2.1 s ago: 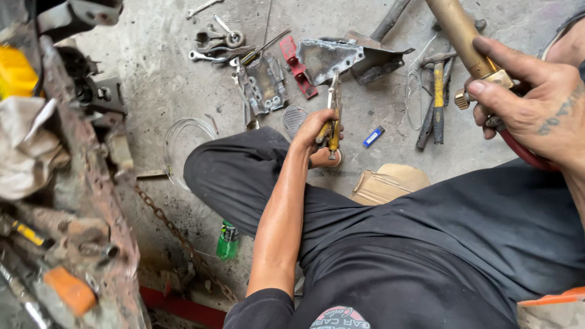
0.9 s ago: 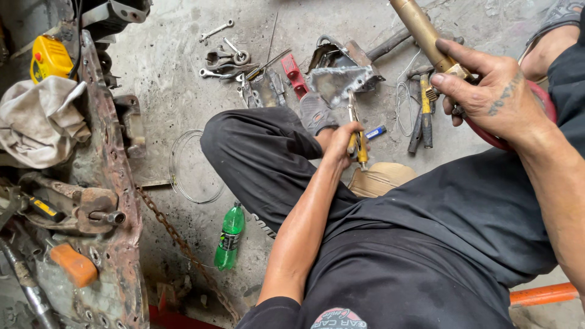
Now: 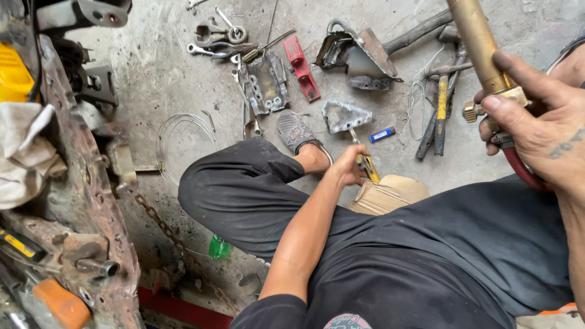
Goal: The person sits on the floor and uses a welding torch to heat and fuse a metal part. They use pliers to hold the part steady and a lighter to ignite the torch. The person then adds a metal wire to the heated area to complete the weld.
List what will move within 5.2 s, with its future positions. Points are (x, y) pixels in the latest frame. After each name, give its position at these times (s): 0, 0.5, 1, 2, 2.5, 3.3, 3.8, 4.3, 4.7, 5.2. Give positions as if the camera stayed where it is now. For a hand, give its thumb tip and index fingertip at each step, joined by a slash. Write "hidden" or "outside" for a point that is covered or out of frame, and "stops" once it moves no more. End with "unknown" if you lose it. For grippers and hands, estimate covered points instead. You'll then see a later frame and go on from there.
brass welding torch: (484, 53) (498, 54) (500, 57) (516, 60) (506, 50) (409, 106) (401, 96) (418, 84) (493, 53) outside
yellow-handled locking pliers: (364, 160) (352, 107) (331, 90) (349, 106) (362, 104) (349, 103) (352, 115) (357, 97) (344, 47) (369, 82)
large dark metal bracket with loop: (356, 57) (356, 57) (356, 57) (381, 42) (359, 47) (335, 67) (337, 53) stops
left hand: (374, 146)/(376, 153) (364, 100)/(364, 104) (352, 74)/(335, 86) (359, 102)/(347, 105) (372, 107)/(354, 102) (357, 91)/(359, 96) (362, 109)/(364, 110) (367, 103)/(364, 84) (366, 67)/(355, 41) (383, 97)/(379, 81)
right hand: (489, 98)/(496, 55) (499, 106)/(506, 62) (501, 132)/(510, 79) (509, 143)/(526, 88) (513, 115)/(521, 71) (433, 177)/(444, 113) (426, 164)/(431, 104) (439, 153)/(446, 100) (509, 133)/(523, 77) outside/(577, 40)

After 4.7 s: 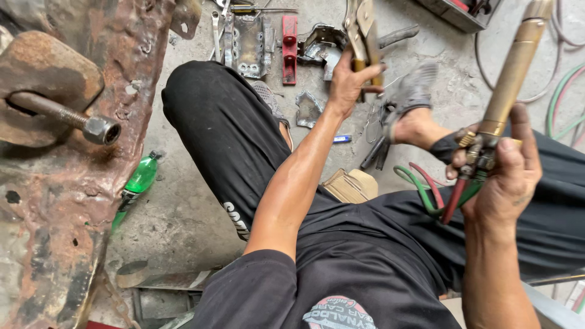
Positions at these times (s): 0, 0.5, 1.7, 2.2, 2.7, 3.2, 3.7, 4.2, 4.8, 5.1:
brass welding torch: (508, 87) (533, 58) (527, 78) (538, 75) (535, 77) (524, 80) (517, 74) (504, 77) (520, 72) (540, 73)
yellow-handled locking pliers: (363, 46) (353, 91) (329, 9) (346, 11) (331, 29) (323, 35) (327, 22) (324, 84) (318, 71) (320, 72)
large dark metal bracket with loop: (324, 48) (324, 48) (348, 64) (359, 51) (352, 59) (342, 62) (341, 66) (334, 59) stops
left hand: (376, 71)/(371, 46) (361, 107)/(358, 93) (333, 18)/(339, 4) (337, 17)/(363, 10) (330, 46)/(350, 24) (307, 67)/(329, 23) (310, 53)/(336, 14) (325, 74)/(325, 90) (349, 58)/(315, 66) (343, 63)/(324, 73)
right hand: (504, 143)/(510, 112) (540, 107)/(508, 111) (523, 120)/(532, 92) (531, 119)/(542, 85) (528, 114)/(539, 82) (520, 116)/(529, 84) (514, 116)/(523, 85) (505, 121)/(510, 95) (515, 125)/(523, 88) (531, 126)/(541, 89)

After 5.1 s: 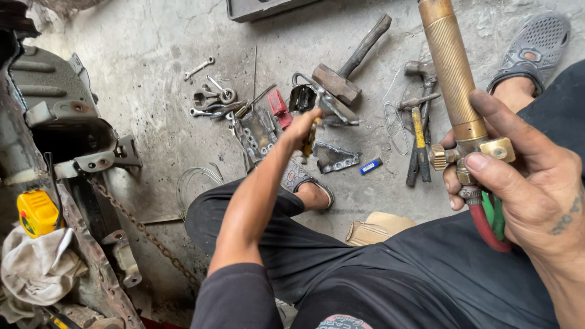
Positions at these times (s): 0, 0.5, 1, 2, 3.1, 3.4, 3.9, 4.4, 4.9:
brass welding torch: (457, 87) (459, 84) (458, 74) (451, 91) (447, 88) (486, 105) (487, 143) (496, 143) (494, 138)
yellow-handled locking pliers: (312, 128) (331, 127) (347, 116) (338, 118) (336, 145) (322, 167) (344, 200) (347, 197) (338, 188)
triangular metal plate with holes: (335, 158) (335, 158) (335, 158) (335, 158) (335, 158) (335, 158) (335, 158) (327, 163) (319, 152)
large dark metal bracket with loop: (324, 101) (319, 85) (323, 86) (321, 86) (330, 106) stops
left hand: (322, 114)/(321, 120) (341, 129)/(321, 128) (353, 113)/(346, 117) (349, 122)/(331, 125) (338, 131)/(342, 140) (319, 161)/(326, 165) (343, 184)/(348, 194) (343, 178)/(353, 192) (339, 175)/(341, 183)
right hand: (475, 163)/(477, 101) (482, 150)/(472, 118) (486, 138)/(467, 141) (475, 157)/(477, 104) (464, 149)/(449, 142) (501, 141)/(485, 144) (476, 148)/(466, 151) (484, 165)/(475, 166) (480, 166)/(472, 167)

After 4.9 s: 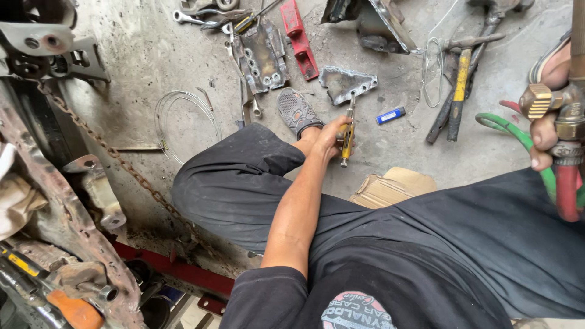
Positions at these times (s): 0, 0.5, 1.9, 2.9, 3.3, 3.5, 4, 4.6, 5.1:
brass welding torch: (572, 91) (577, 71) outside outside outside outside (554, 6) (507, 23) (509, 31)
yellow-handled locking pliers: (348, 133) (342, 113) (312, 102) (334, 108) (337, 90) (347, 91) (343, 91) (348, 90) (351, 90)
triangular metal plate with holes: (346, 84) (339, 71) (337, 55) (320, 71) (273, 77) (311, 74) (350, 35) (356, 25) (356, 31)
left hand: (352, 118)/(352, 127) (337, 98)/(348, 107) (322, 93)/(317, 99) (336, 110)/(341, 100) (342, 116)/(343, 75) (358, 115)/(358, 91) (345, 103)/(348, 92) (350, 106)/(356, 88) (351, 106)/(357, 85)
right hand: (542, 124)/(526, 125) (548, 120)/(533, 120) outside/(559, 93) outside outside outside (561, 90)/(577, 31) (533, 106)/(538, 54) (527, 109)/(534, 53)

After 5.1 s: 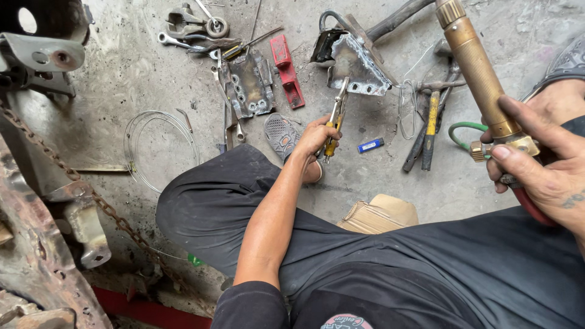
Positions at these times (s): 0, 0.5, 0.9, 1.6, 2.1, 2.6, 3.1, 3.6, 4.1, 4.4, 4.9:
brass welding torch: (481, 80) (480, 97) (475, 92) (466, 86) (468, 86) (468, 85) (464, 85) (463, 87) (466, 85) (461, 78) (431, 80)
right hand: (500, 147)/(501, 100) (491, 158)/(494, 110) (489, 157)/(493, 109) (486, 155)/(489, 109) (487, 158)/(489, 111) (485, 157)/(486, 111) (483, 156)/(484, 109) (483, 157)/(483, 111) (483, 151)/(486, 107) (479, 151)/(481, 107) (455, 137)/(452, 99)

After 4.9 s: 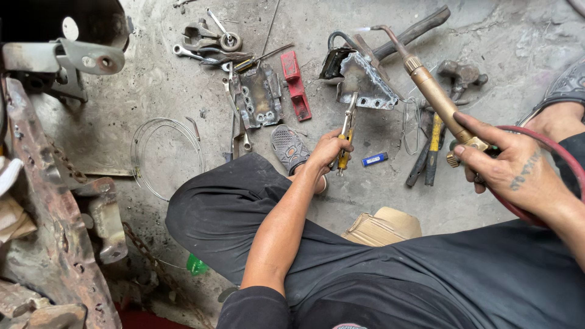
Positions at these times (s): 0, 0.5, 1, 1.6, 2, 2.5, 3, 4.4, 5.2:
brass welding torch: (437, 99) (426, 99) (418, 99) stops
left hand: (351, 147)/(353, 136) (353, 147)/(357, 133) (353, 148)/(356, 136) (353, 147)/(357, 133) (354, 147)/(357, 134) (353, 147)/(354, 131) (355, 145)/(353, 130) (354, 130)/(356, 134) (354, 130)/(356, 137)
right hand: (460, 153)/(457, 117) (442, 151)/(442, 113) (436, 151)/(435, 114) (438, 150)/(435, 113) (440, 151)/(434, 113) (438, 151)/(434, 113) (436, 149)/(435, 113) (435, 139)/(434, 116) (435, 138)/(435, 115)

